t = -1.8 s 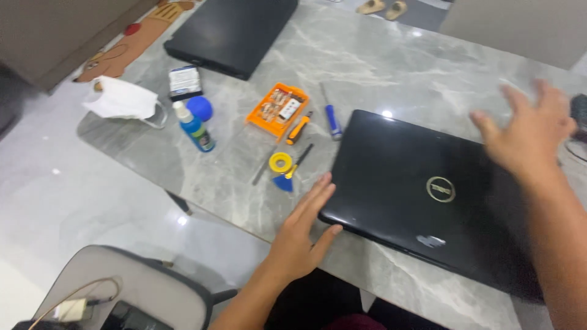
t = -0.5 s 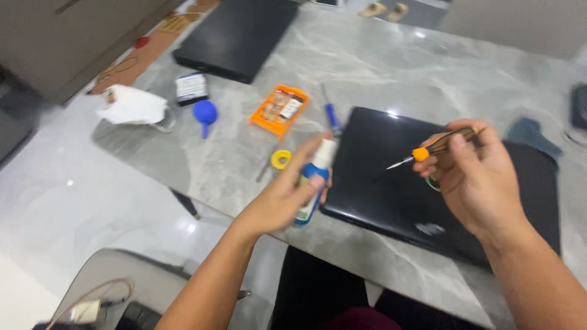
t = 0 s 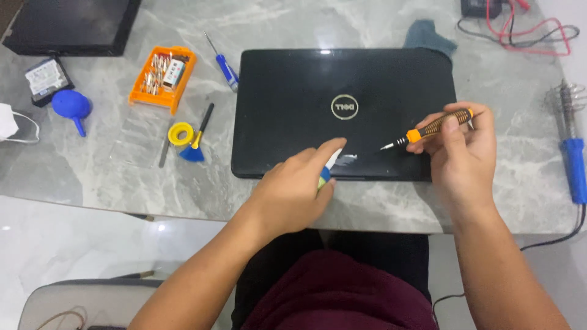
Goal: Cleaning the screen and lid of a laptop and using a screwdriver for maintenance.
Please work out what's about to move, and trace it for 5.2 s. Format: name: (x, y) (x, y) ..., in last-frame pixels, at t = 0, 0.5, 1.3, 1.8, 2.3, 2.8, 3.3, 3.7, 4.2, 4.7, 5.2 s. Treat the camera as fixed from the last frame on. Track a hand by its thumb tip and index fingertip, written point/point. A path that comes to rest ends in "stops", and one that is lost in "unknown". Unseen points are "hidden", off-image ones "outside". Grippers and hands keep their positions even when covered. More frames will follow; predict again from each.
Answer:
blue spray bottle with white nozzle: (326, 174) (327, 173) (329, 172) (53, 128) (57, 128) (85, 124) stops
orange and black screwdriver: (431, 129) (434, 136) (429, 140) (398, 159) (389, 168) (376, 180) (375, 188) (369, 180) (373, 187) stops
left hand: (327, 186)/(343, 140) (330, 180)/(348, 154) (335, 184)/(337, 137) (69, 123)/(33, 108) (69, 124)/(10, 115) (292, 165)/(289, 148) (329, 172)/(334, 153) (330, 169)/(334, 156) (328, 172)/(338, 154) stops
right hand: (448, 118)/(451, 111) (449, 126)/(452, 118) (440, 131)/(450, 121) (392, 164)/(384, 155) (386, 176)/(376, 167) (374, 181)/(368, 172) (371, 185)/(370, 178) (365, 179)/(365, 171) (368, 186)/(368, 180) stops

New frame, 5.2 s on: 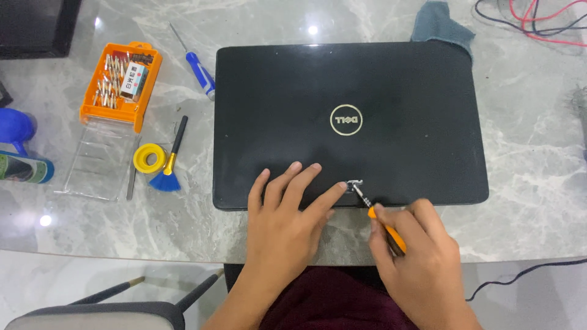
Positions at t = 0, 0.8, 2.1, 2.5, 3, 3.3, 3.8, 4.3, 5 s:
right hand: (377, 222)/(375, 213) (372, 214)/(373, 204) (382, 222)/(381, 211) (386, 226)/(383, 215) (380, 219)/(381, 208) (380, 221)/(379, 209) (390, 225)/(389, 211) (388, 221)/(387, 208) (386, 223)/(385, 213)

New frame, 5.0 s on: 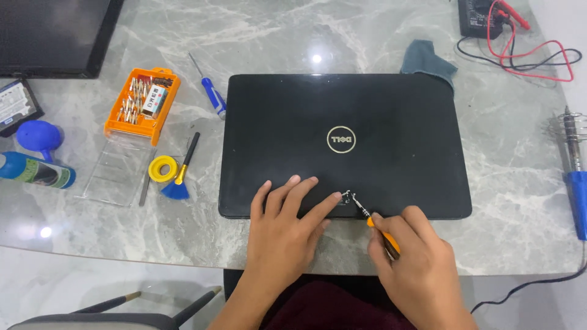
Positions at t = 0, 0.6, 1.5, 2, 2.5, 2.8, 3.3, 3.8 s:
orange and black screwdriver: (379, 230) (379, 232) (394, 168) (388, 172) (389, 172) (389, 172) (383, 172) (381, 171)
right hand: (376, 233)/(375, 223) (375, 234)/(373, 222) (392, 167)/(406, 149) (386, 171)/(398, 155) (386, 172)/(401, 155) (385, 171)/(400, 156) (380, 171)/(394, 157) (377, 171)/(389, 155)

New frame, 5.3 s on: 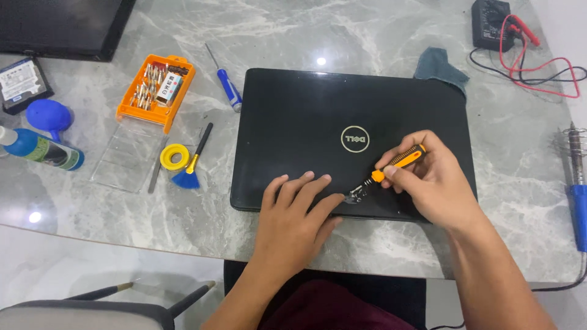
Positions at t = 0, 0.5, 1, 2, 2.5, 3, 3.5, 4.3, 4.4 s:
right hand: (387, 168)/(399, 154) (392, 169)/(407, 153) (392, 171)/(405, 156) (391, 177)/(403, 166) (390, 176)/(404, 160) (392, 175)/(405, 164) (390, 179)/(403, 166) (385, 179)/(398, 166) (387, 173)/(401, 160)

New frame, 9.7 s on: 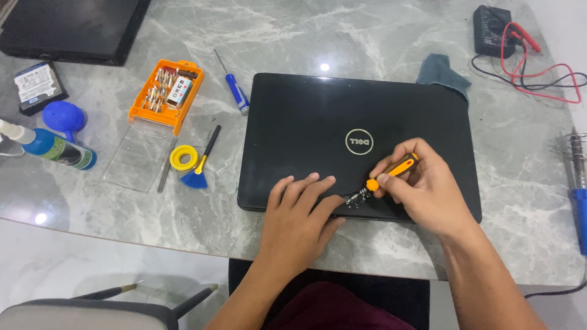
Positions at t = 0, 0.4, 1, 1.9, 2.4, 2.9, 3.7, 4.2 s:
orange and black screwdriver: (383, 178) (384, 176) (384, 175) (380, 178) (378, 179) (378, 179) (380, 177) (533, 178)
left hand: (341, 215)/(339, 200) (342, 215)/(341, 200) (342, 215)/(340, 201) (342, 214)/(339, 201) (342, 217)/(340, 200) (343, 215)/(336, 199) (343, 215)/(339, 198) (354, 218)/(356, 197)
right hand: (380, 176)/(394, 163) (381, 174)/(396, 161) (381, 173)/(396, 161) (378, 177)/(391, 165) (373, 178)/(387, 164) (374, 178)/(386, 165) (378, 176)/(391, 164) (522, 176)/(539, 175)

